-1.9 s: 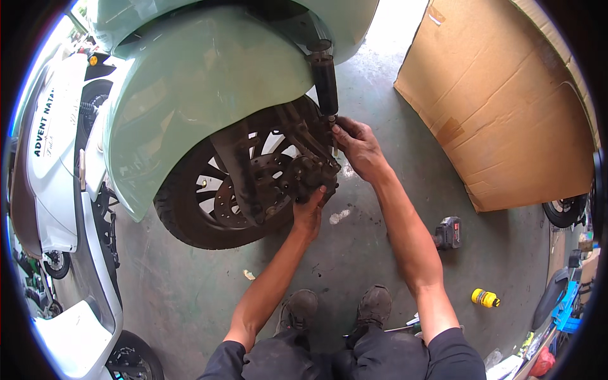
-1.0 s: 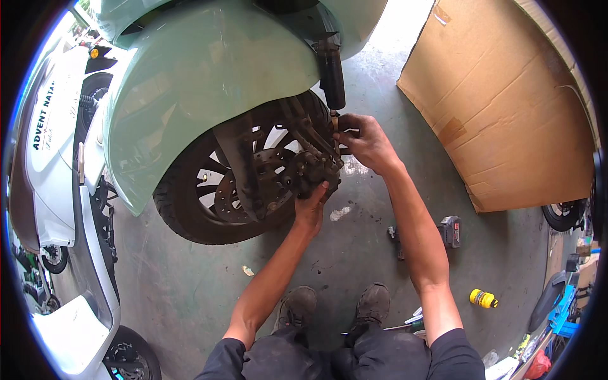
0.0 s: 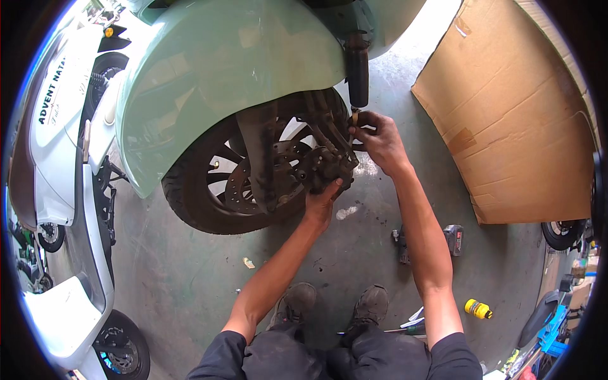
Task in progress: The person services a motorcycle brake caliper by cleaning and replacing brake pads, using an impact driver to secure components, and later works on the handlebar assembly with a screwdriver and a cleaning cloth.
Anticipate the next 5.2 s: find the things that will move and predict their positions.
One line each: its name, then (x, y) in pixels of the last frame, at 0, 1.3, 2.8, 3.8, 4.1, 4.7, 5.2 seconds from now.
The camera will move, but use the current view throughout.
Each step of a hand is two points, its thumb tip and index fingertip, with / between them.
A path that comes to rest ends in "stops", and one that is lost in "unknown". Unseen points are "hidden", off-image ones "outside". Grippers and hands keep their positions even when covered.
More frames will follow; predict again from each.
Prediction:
black brake bleeder bottle with yellowish tube: (357, 74) (362, 76) (376, 83) (374, 80) (367, 82) stops
black brake caliper: (326, 169) (326, 168) (332, 167) (334, 166) (331, 167) (334, 160) (337, 159)
left hand: (340, 180)/(330, 163) (340, 179)/(331, 164) (344, 181)/(333, 162) (343, 180)/(333, 162) (331, 182)/(326, 168) (325, 189)/(321, 174) (331, 169)/(329, 159)
right hand: (350, 129)/(348, 122) (349, 129)/(348, 123) (357, 139)/(364, 135) (355, 140)/(357, 135) (357, 130)/(361, 122) (357, 127)/(357, 124) (352, 131)/(351, 128)

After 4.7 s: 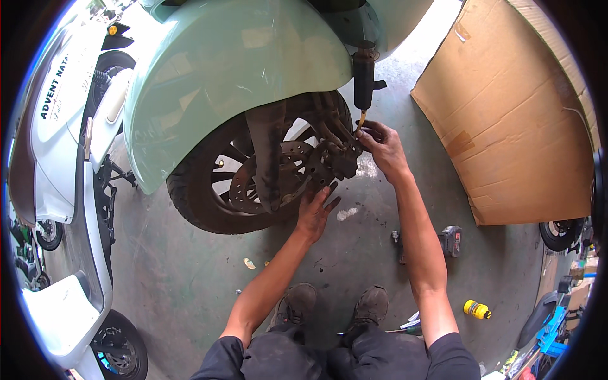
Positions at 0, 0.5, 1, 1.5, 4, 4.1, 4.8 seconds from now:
black brake bleeder bottle with yellowish tube: (364, 81) (366, 82) (369, 81) (367, 81) (343, 116) (343, 116) hidden
black brake caliper: (335, 161) (338, 161) (339, 160) (339, 159) (331, 174) (331, 174) hidden
long screwdriver with green and black handle: hidden hidden hidden hidden (462, 310) (470, 298) hidden
left hand: (327, 189)/(323, 175) (333, 169)/(331, 160) (330, 170)/(332, 160) (330, 166)/(330, 154) (236, 265)/(238, 259) (244, 277)/(246, 273) unknown
right hand: (359, 129)/(359, 126) (354, 133)/(353, 130) (358, 131)/(354, 132) (359, 132)/(355, 134) (467, 303)/(466, 308) (480, 288)/(479, 291) unknown

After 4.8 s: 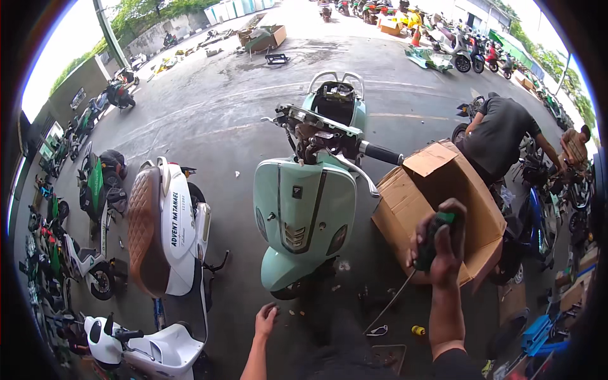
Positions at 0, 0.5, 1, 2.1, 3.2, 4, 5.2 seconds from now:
long screwdriver with green and black handle: (418, 266) (332, 46) (326, 53) (311, 53) (317, 50) (332, 47) (300, 57)
left hand: (275, 309)/(275, 304) (333, 127)/(336, 115) (328, 130)/(334, 127) (330, 123)/(330, 117) (329, 120)/(326, 115) (330, 140)/(326, 136) (314, 136)/(319, 134)
right hand: (447, 228)/(442, 205) outside outside (311, 39)/(305, 46) (320, 41)/(314, 44) (337, 19)/(325, 22) (300, 45)/(296, 54)

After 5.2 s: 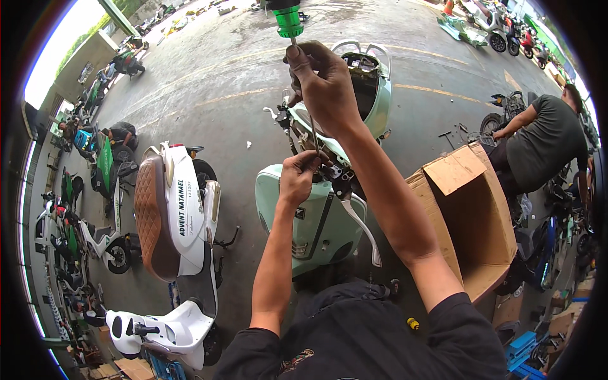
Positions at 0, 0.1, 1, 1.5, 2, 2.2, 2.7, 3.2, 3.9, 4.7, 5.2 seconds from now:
long screwdriver with green and black handle: (298, 59) (294, 58) (283, 58) (285, 59) (286, 60) (290, 56) (286, 56) (297, 54) (541, 227) (303, 372) (346, 339)
left hand: (320, 160)/(326, 158) (318, 159)/(326, 158) (318, 162)/(323, 155) (321, 155)/(320, 148) (323, 149)/(321, 141) (322, 146)/(318, 138) (322, 145)/(317, 137) (323, 168)/(320, 161) (264, 158)/(262, 180) (326, 325)/(321, 320) (369, 331)/(372, 326)
right hand: (291, 52)/(286, 63) (281, 51)/(285, 57) (251, 19)/(257, 18) (268, 56)/(277, 52) (281, 51)/(283, 57) (289, 46)/(284, 51) (282, 49)/(285, 51) (292, 45)/(285, 59) (566, 192)/(540, 176) (298, 371)/(295, 373) (345, 338)/(348, 337)

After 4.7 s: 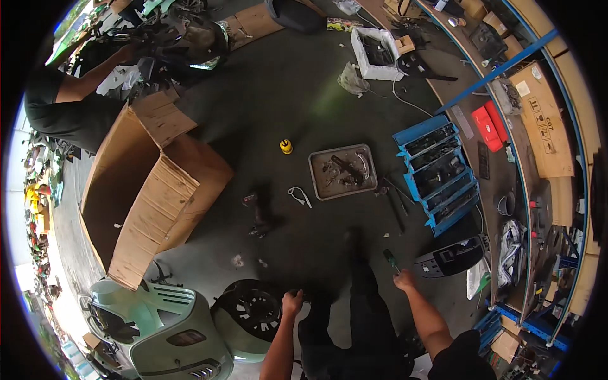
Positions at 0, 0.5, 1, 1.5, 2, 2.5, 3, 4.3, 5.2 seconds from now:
long screwdriver with green and black handle: (395, 267) (344, 214) stops
small gray bucket: (506, 204) (506, 204) (506, 204) (506, 204) (503, 209) (446, 190) (341, 246) stops
left hand: (301, 290)/(300, 295) (322, 191)/(316, 189) (330, 229)/(323, 228) (346, 239)/(339, 244) (349, 264)/(341, 270) (373, 277)/(368, 280) (344, 259)/(342, 259) (344, 263)/(345, 262) (349, 251)/(353, 247)
right hand: (394, 276)/(399, 275) (342, 218)/(340, 213) (394, 272)/(394, 271) (492, 223)/(492, 224) (498, 213)/(503, 215) (453, 215)/(451, 210) (359, 254)/(356, 253) (347, 243)/(348, 244) (351, 251)/(355, 246)

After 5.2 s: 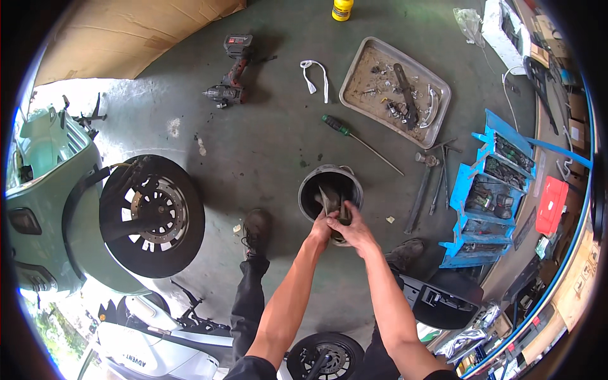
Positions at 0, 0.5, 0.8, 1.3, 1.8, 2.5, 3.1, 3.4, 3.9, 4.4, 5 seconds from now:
dirty gray cleaning cloth: (333, 209) (335, 228) (336, 226) (337, 225) (332, 265) (331, 210) (335, 205) (341, 223) (340, 248) (336, 205) (330, 223)
left hand: (332, 209)/(341, 206) (335, 186)/(339, 189) (335, 195)/(338, 193) (314, 225)/(311, 210) (301, 239)/(323, 236) (333, 185)/(333, 192) (326, 188)/(323, 186) (325, 228)/(332, 207) (333, 240)/(337, 231) (329, 206)/(326, 203) (336, 241)/(331, 237)
right hand: (338, 215)/(348, 208) (336, 251)/(334, 245) (344, 221)/(334, 225) (336, 227)/(324, 224) (357, 274)/(314, 250) (326, 205)/(326, 206) (331, 214)/(338, 207) (340, 227)/(339, 232) (328, 250)/(327, 249) (341, 210)/(345, 208) (334, 217)/(332, 214)

